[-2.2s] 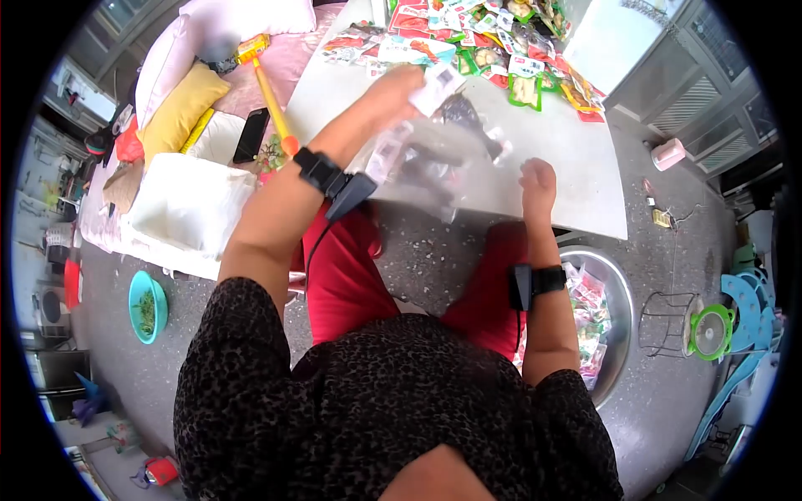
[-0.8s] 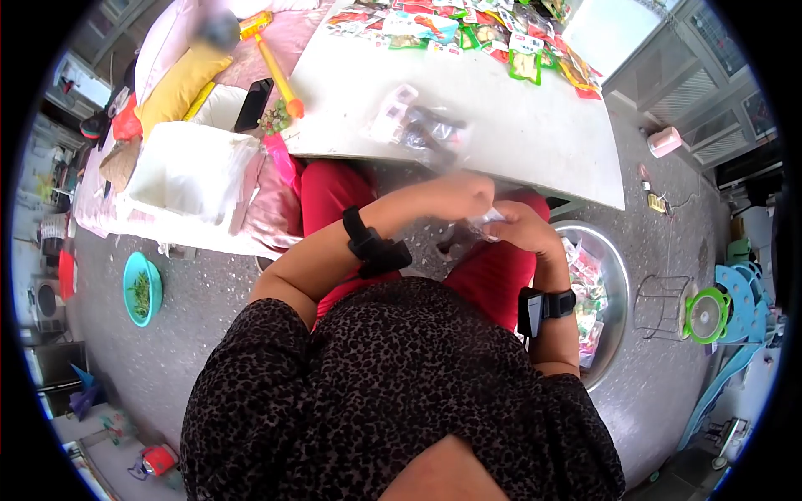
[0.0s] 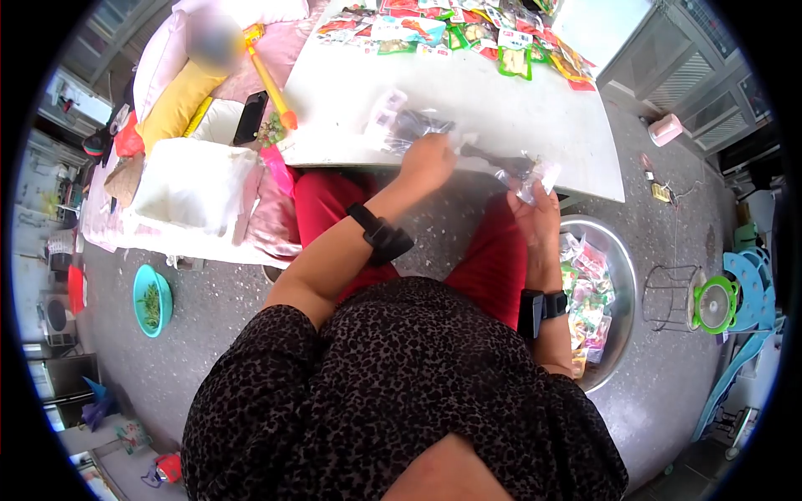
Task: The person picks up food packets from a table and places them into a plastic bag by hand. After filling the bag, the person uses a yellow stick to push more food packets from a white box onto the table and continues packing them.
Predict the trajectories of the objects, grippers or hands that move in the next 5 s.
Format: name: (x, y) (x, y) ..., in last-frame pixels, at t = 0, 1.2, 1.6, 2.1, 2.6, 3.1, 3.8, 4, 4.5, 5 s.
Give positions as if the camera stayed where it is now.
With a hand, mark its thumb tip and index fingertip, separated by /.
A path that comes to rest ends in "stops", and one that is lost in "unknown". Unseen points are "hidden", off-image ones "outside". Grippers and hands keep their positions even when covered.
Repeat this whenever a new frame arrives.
clear plastic bag filled with packets: (411, 127) (410, 121) (408, 121) (419, 121) (473, 161) (506, 213) (559, 360) (538, 347) hidden hidden
left hand: (447, 150)/(446, 149) (454, 158)/(452, 153) (452, 164)/(448, 163) (430, 169)/(438, 151) (434, 157)/(447, 148) (484, 184)/(490, 157) (391, 228)/(391, 221) (391, 231)/(389, 223) (389, 223)/(386, 221) (316, 173)/(314, 161)
right hand: (539, 182)/(532, 172) (452, 153)/(447, 154) (456, 153)/(451, 159) (467, 152)/(462, 155) (483, 172)/(509, 136) (527, 220)/(531, 209) (565, 380)/(566, 379) (540, 383)/(541, 383) (591, 288)/(592, 285) (500, 193)/(504, 181)

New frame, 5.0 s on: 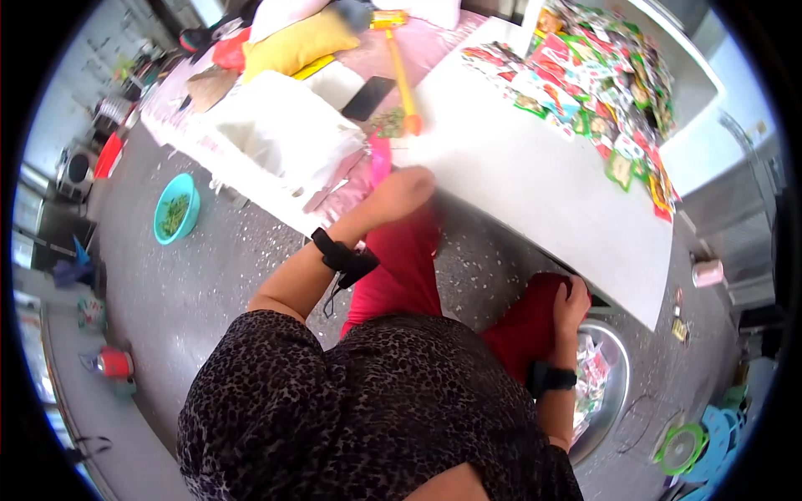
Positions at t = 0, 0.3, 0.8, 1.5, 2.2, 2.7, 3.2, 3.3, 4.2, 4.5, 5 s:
empty clear plastic bag: hidden hidden hidden (534, 252) (521, 222) (496, 224) (510, 231) (508, 232) (512, 227) (481, 143) (471, 122)
left hand: (428, 192)/(431, 179) (314, 130)/(307, 120) (296, 143)/(293, 144) (537, 222)/(546, 222) (497, 177)/(490, 165) (534, 234)/(522, 226) (524, 219)/(520, 221) (526, 220)/(523, 224) (510, 211)/(511, 211) (443, 119)/(448, 121) (420, 110)/(418, 111)
right hand: (567, 284)/(574, 276) (570, 285)/(576, 279) (571, 286)/(576, 280) (568, 265)/(555, 245) (569, 225)/(574, 220) (543, 213)/(547, 207) (539, 204)/(541, 200) (540, 206)/(542, 202) (535, 219)/(537, 214) (558, 221)/(558, 215) (553, 226)/(551, 221)

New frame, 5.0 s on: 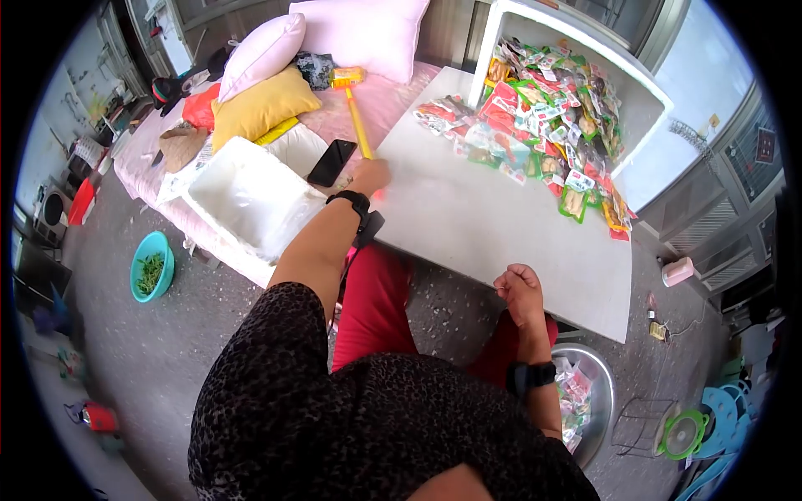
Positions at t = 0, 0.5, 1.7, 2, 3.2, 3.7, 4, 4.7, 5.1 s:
empty clear plastic bag: (429, 182) (441, 185) (452, 319) (450, 322) (446, 316) (447, 315) stops
yellow stick with orange ends: (360, 130) (371, 135) (442, 177) (476, 181) (481, 198) (507, 264) (550, 209) (542, 260) (548, 221)
left hand: (382, 174)/(380, 175) (403, 179)/(399, 179) (429, 297)/(432, 293) (411, 294)/(409, 290) (418, 293)/(416, 289) stops
right hand: (510, 273)/(508, 269) (506, 277)/(505, 273) (457, 267)/(461, 249) (486, 218)/(494, 201) (496, 244)/(503, 225) (522, 348)/(533, 325) (547, 260)/(560, 245) (538, 337)/(550, 318) (548, 268)/(559, 251)

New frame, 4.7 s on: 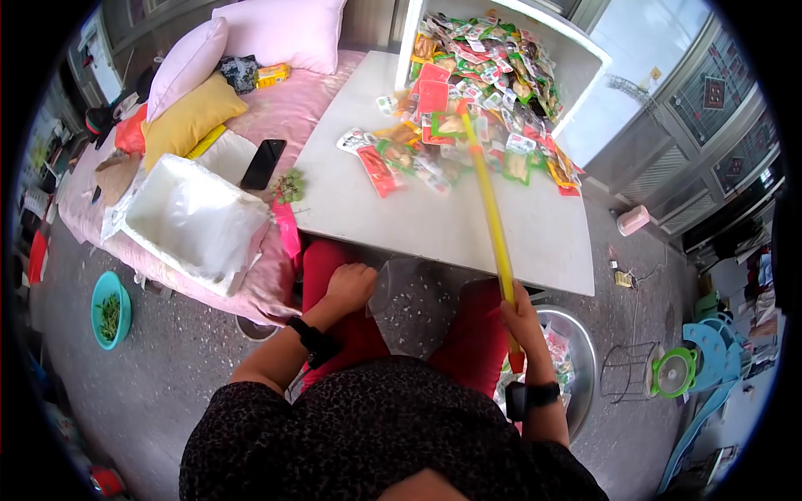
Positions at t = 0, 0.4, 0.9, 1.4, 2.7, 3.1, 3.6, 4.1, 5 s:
empty clear plastic bag: (412, 302) (411, 301) (414, 301) (403, 298) (534, 188) (511, 289) (512, 185) (577, 150) (380, 280)
yellow stick with orange ends: (494, 225) (493, 185) (481, 234) (502, 224) (523, 250) (520, 246) (518, 214) (533, 226) (531, 257)
wide red food packet: (432, 95) (432, 95) (413, 114) stops
large green-edged food packet: (447, 125) (456, 220) stops
left hand: (371, 282)/(367, 280) (371, 281)/(368, 280) (373, 281)/(369, 279) (369, 281)/(367, 279) outside/(608, 453) (501, 494)/(581, 447) (495, 432)/(546, 400) (421, 443)/(509, 466) (380, 328)/(369, 321)
right hand: (504, 306)/(513, 284) (502, 233)/(510, 215) (504, 312)/(512, 288) (511, 282)/(517, 264) (517, 306)/(523, 290) (524, 304)/(534, 287) (530, 282)/(541, 268) (533, 297)/(544, 283) (525, 330)/(534, 313)

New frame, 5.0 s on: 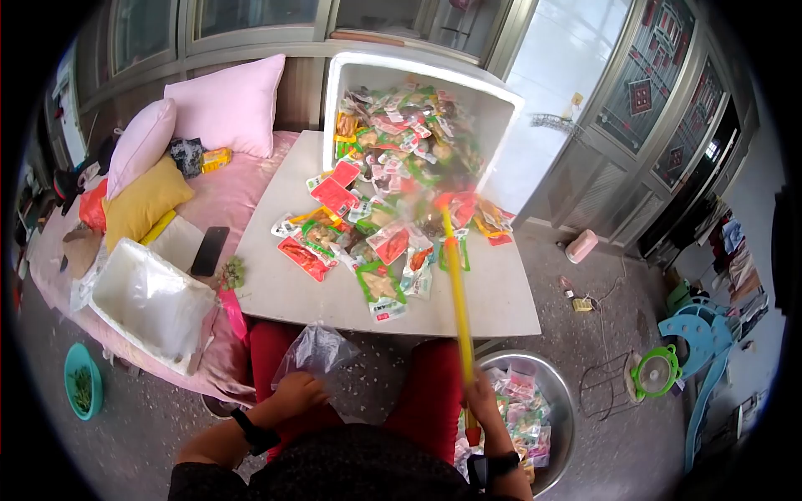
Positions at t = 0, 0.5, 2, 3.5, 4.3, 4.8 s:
yellow stick with orange ends: (460, 313) (476, 299) (509, 347) (469, 188) (438, 276) (465, 218)
right hand: (467, 381)/(473, 364) (477, 354)/(485, 340) (495, 409)/(507, 393) (465, 204)/(470, 197) (442, 336)/(451, 318) (458, 253)/(461, 242)

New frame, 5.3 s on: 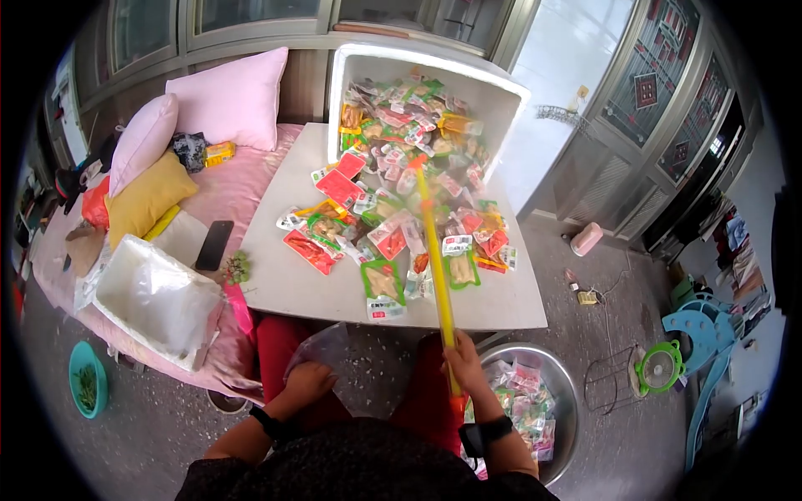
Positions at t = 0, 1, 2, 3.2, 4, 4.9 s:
empty clear plastic bag: (322, 351) (319, 351) (317, 352) (319, 353) hidden (311, 276)
yellow stick with orange ends: (440, 278) (487, 280) (405, 233) (390, 246) (339, 278) (236, 217)
left hand: (336, 379)/(327, 376) (332, 380)/(323, 377) (333, 380)/(325, 378) (331, 383)/(323, 379) (376, 376)/(380, 370) (257, 254)/(268, 261)
right hand: (448, 348)/(455, 329) (486, 346)/(497, 325) (419, 287)/(423, 267) (409, 293)/(413, 273) (360, 322)/(361, 309) (391, 323)/(394, 313)

